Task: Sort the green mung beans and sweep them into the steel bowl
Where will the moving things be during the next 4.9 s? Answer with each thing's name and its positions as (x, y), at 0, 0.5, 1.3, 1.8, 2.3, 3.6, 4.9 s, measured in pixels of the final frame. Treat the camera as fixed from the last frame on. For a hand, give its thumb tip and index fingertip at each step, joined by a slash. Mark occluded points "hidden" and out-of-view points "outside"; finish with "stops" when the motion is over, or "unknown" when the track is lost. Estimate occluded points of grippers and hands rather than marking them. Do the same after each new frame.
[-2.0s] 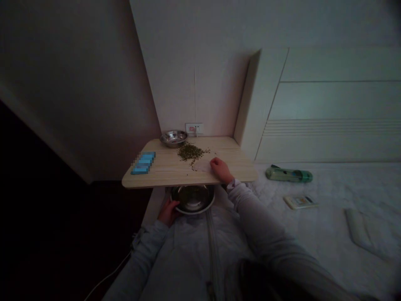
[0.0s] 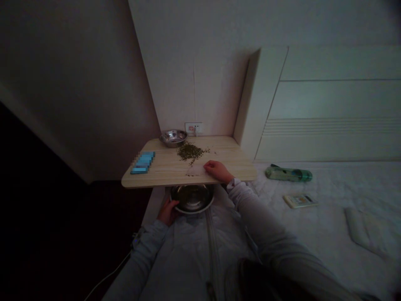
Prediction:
clear plastic scraper: (197, 170) (196, 172) (196, 176) (198, 177) (192, 167) (196, 164) (200, 158)
right hand: (206, 168)/(204, 169) (205, 169)/(203, 170) (204, 171)/(203, 173) (205, 173)/(204, 175) (201, 165)/(201, 167) (204, 162)/(203, 164) (209, 161)/(207, 158)

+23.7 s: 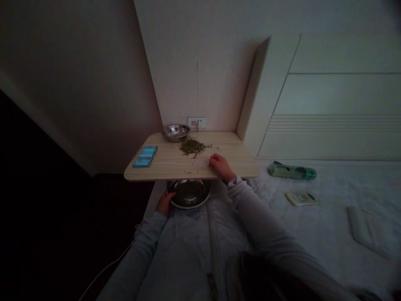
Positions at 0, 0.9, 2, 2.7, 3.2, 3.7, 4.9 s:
clear plastic scraper: (201, 163) (201, 163) (199, 165) (199, 168) (199, 166) (196, 167) (191, 167)
right hand: (211, 161)/(210, 162) (211, 161)/(210, 162) (209, 163)/(208, 164) (209, 165)/(207, 166) (209, 163)/(207, 164) (205, 165)/(204, 166) (201, 164)/(200, 165)

